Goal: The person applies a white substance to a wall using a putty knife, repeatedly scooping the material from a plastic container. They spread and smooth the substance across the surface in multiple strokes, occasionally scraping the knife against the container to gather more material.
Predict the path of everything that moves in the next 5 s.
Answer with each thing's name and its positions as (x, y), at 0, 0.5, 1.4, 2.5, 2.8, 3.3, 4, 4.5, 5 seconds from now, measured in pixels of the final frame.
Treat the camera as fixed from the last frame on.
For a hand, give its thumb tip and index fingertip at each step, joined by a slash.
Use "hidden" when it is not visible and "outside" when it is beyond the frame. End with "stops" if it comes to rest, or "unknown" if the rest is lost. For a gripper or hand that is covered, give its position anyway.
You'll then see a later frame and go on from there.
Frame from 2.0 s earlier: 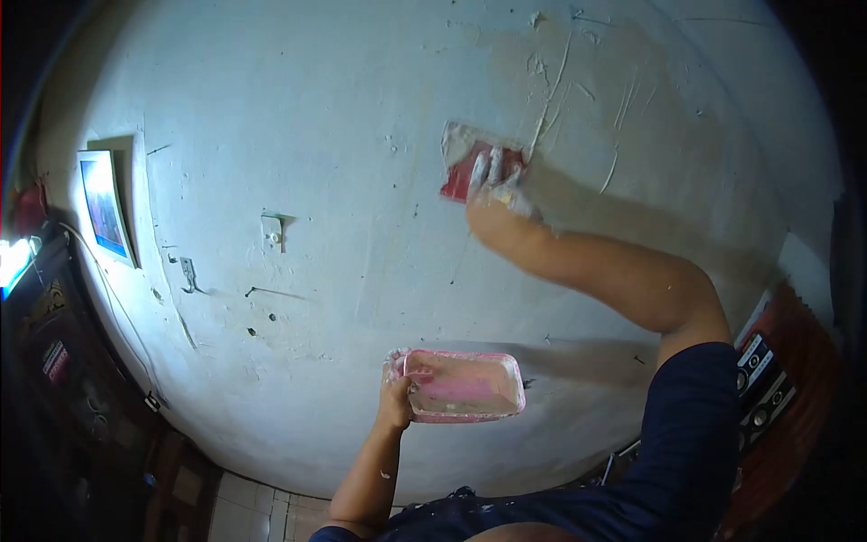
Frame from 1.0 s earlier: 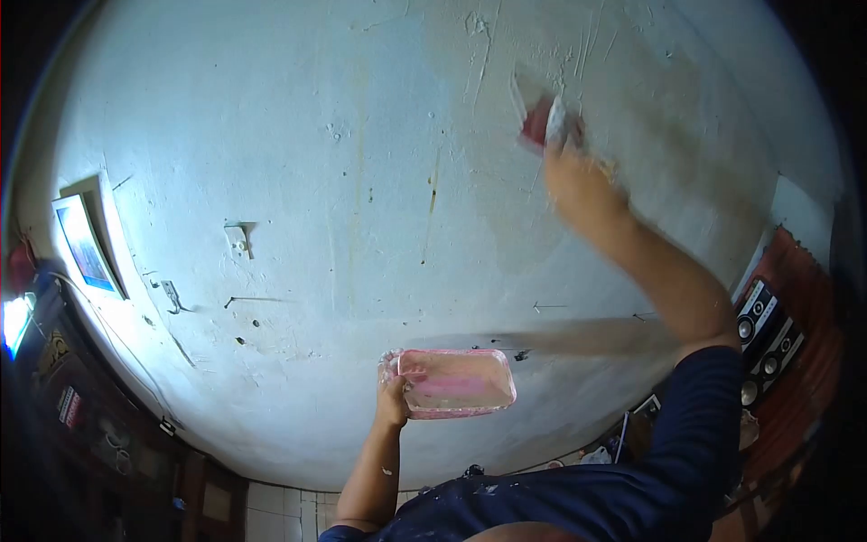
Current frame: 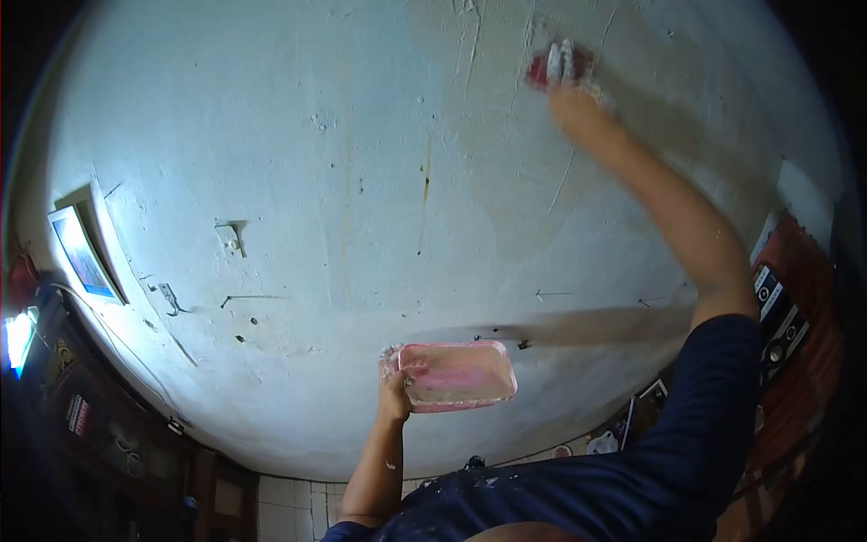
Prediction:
red plastic putty scraper: (553, 60) (540, 162) (584, 132) (561, 3) (495, 297) outside (516, 299) (451, 396) (520, 352)
pink rectangular plastic container: (455, 377) (451, 377) (456, 377) (463, 367) (453, 369) (462, 361) (459, 359) (449, 361) (453, 367)
left hand: (404, 372)/(403, 349) (402, 372)/(400, 350) (407, 370)/(408, 349) (416, 361)/(416, 340) (405, 361)/(407, 345) (414, 353)/(421, 338) (409, 353)/(427, 346) (403, 359)/(405, 336) (410, 364)/(408, 341)
right hand: (565, 107)/(558, 80) (571, 210)/(566, 165) (607, 186)/(606, 146) (579, 46)/(574, 27) (516, 323)/(509, 290) outside (527, 327)/(519, 316) (499, 407)/(481, 388) (553, 366)/(542, 356)

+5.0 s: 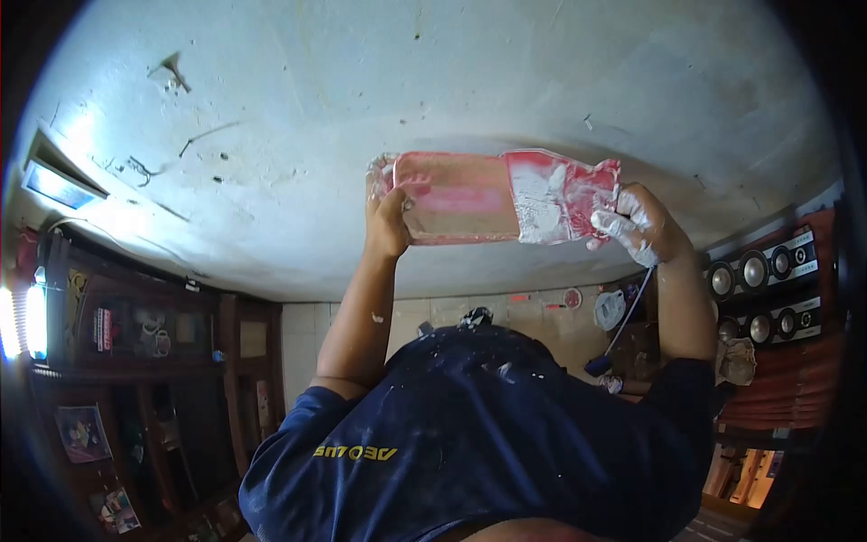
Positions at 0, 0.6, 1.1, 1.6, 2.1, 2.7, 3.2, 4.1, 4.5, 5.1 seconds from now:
red plastic putty scraper: (559, 198) hidden hidden (525, 118) hidden (470, 150) (447, 261) outside hidden (433, 156)
pink rectangular plastic container: (463, 199) (527, 147) (529, 140) (481, 200) (474, 197) (435, 191) (438, 195) (425, 190) (422, 196) (409, 201)
left hand: (403, 192)/(404, 159) (410, 107)/(443, 95) (406, 104)/(443, 84) (409, 177)/(414, 147) (394, 180)/(404, 155) (370, 188)/(388, 174) (366, 192)/(366, 165) (348, 197)/(354, 167) (354, 200)/(351, 171) (360, 205)/(362, 184)

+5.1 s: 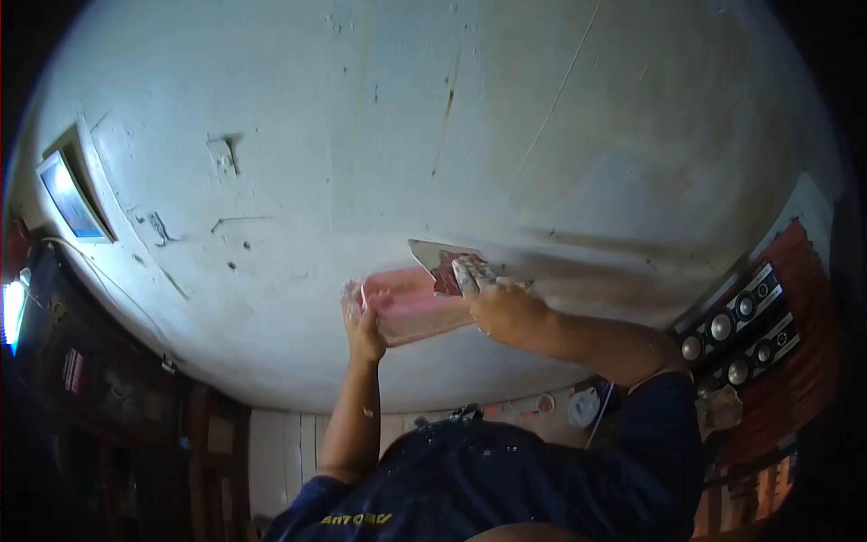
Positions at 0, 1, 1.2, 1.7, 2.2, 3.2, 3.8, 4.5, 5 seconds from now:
red plastic putty scraper: (446, 266) outside (558, 80) (459, 306) (500, 311) (466, 345) (476, 325) (484, 339) (478, 336)
pink rectangular plastic container: (417, 304) (443, 296) (431, 294) (439, 303) (432, 324) (461, 323) (476, 320) (483, 328) (475, 339)
left hand: (377, 305)/(379, 289) (382, 297)/(384, 275) (383, 302)/(388, 284) (395, 306)/(393, 282) (392, 334)/(376, 294) (425, 332)/(397, 291) (443, 330)/(413, 292) (450, 332)/(424, 299) (444, 332)/(421, 308)
right hand: (487, 297)/(469, 261) outside (572, 130)/(569, 90) (510, 330)/(483, 301) (534, 322)/(527, 313) (509, 338)/(487, 327) (522, 323)/(503, 312) (517, 336)/(502, 328) (497, 320)/(485, 318)

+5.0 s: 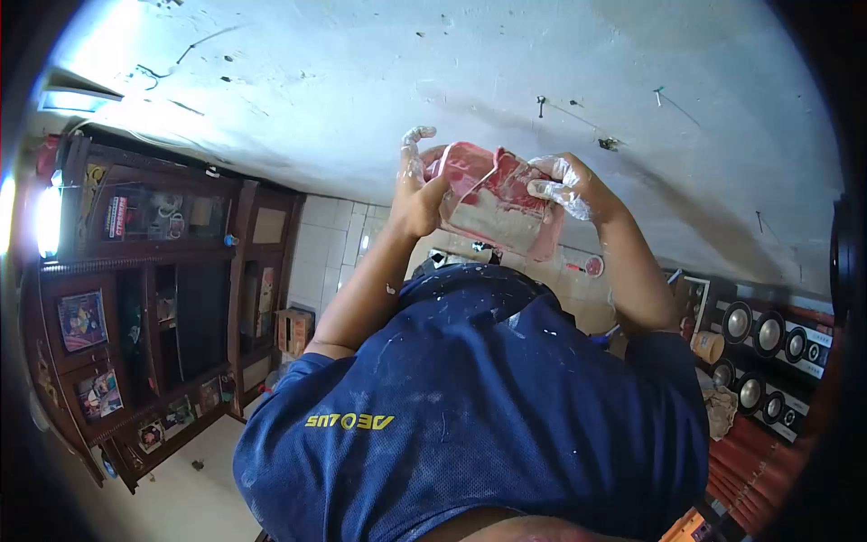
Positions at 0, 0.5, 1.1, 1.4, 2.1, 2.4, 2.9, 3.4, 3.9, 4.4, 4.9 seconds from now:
red plastic putty scraper: (499, 195) (553, 130) hidden hidden hidden hidden hidden hidden hidden hidden hidden
pink rectangular plastic container: (493, 198) (465, 171) (446, 149) (413, 141) (425, 164) (432, 173) (436, 195) (424, 185) (428, 181) (426, 187) (416, 182)
left hand: (447, 175)/(429, 132) (386, 159)/(377, 96) (336, 134)/(334, 58) (315, 135)/(312, 62) (354, 146)/(344, 95) (366, 152)/(355, 102) (374, 167)/(361, 118) (367, 166)/(353, 119) (371, 164)/(359, 118) (368, 169)/(357, 126) (362, 168)/(347, 124)
right hand: (532, 183)/(520, 172) (587, 145)/(561, 115) unknown

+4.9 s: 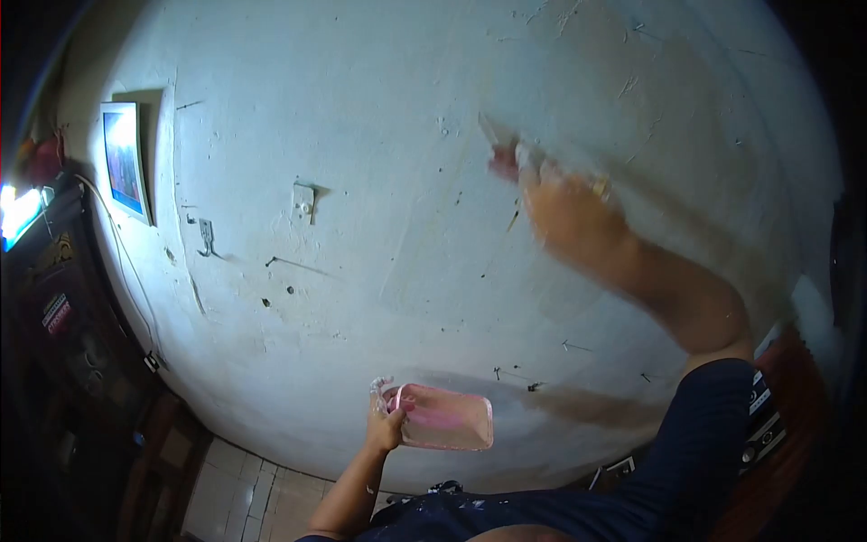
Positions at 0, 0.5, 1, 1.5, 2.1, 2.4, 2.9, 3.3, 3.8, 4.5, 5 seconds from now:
red plastic putty scraper: (504, 150) (468, 241) (662, 73) (533, 264) (539, 230) (491, 333) (444, 422) (489, 424) (475, 416) (445, 441) (457, 422)
pink rectangular plastic container: (443, 417) (446, 419) (459, 423) (451, 427) (456, 423) (448, 394) (438, 385) (431, 391) (444, 411) (449, 414) (451, 415)
left hand: (404, 409)/(391, 379) (406, 408)/(390, 380) (420, 412)/(412, 380) (414, 413)/(404, 385) (419, 408)/(408, 380) (408, 381)/(389, 353) (395, 383)/(376, 348) (392, 388)/(368, 361) (407, 415)/(389, 369) (413, 424)/(395, 375) (416, 423)/(393, 378)
right hand: (544, 188)/(537, 147) (509, 256)/(496, 221) (670, 113)/(668, 105) (564, 291)/(557, 258) (557, 256)/(551, 224) (524, 358)/(520, 355) (493, 429)/(470, 414) (526, 425)/(513, 413) (521, 419)/(500, 403) (488, 433)/(474, 430) (496, 422)/(480, 416)

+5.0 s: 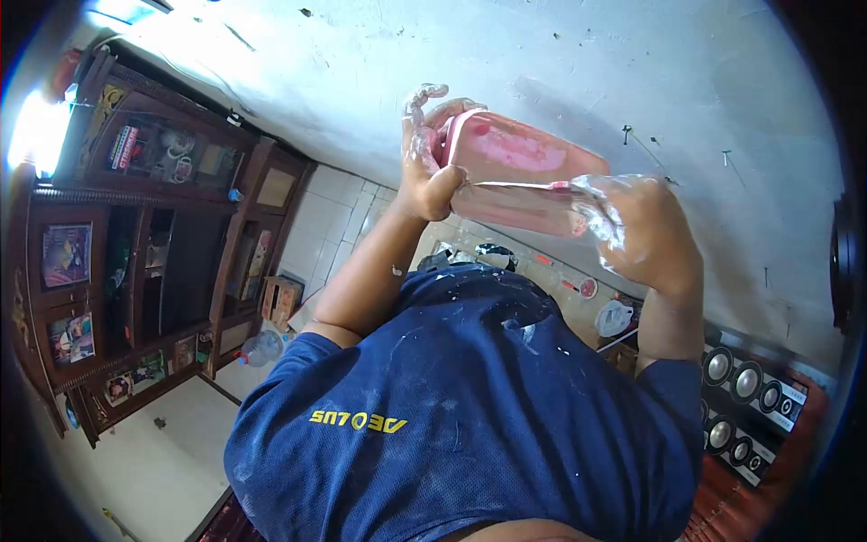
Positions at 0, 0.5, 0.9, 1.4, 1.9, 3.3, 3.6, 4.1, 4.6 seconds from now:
red plastic putty scraper: (526, 188) (558, 173) (579, 187) (571, 186) (601, 174) hidden hidden hidden hidden
pink rectangular plastic container: (524, 171) (536, 177) (531, 172) (539, 177) (524, 159) outside outside (491, 81) (479, 114)
left hand: (460, 169)/(441, 88) (472, 163)/(450, 87) (462, 158)/(438, 92) (475, 160)/(454, 96) (453, 143)/(455, 115) outside outside (388, 48)/(394, 20) (398, 84)/(398, 56)
right hand: (589, 219)/(568, 195) (611, 217)/(610, 197) (603, 211)/(609, 221) (599, 228)/(601, 211) (628, 194)/(619, 183) unknown

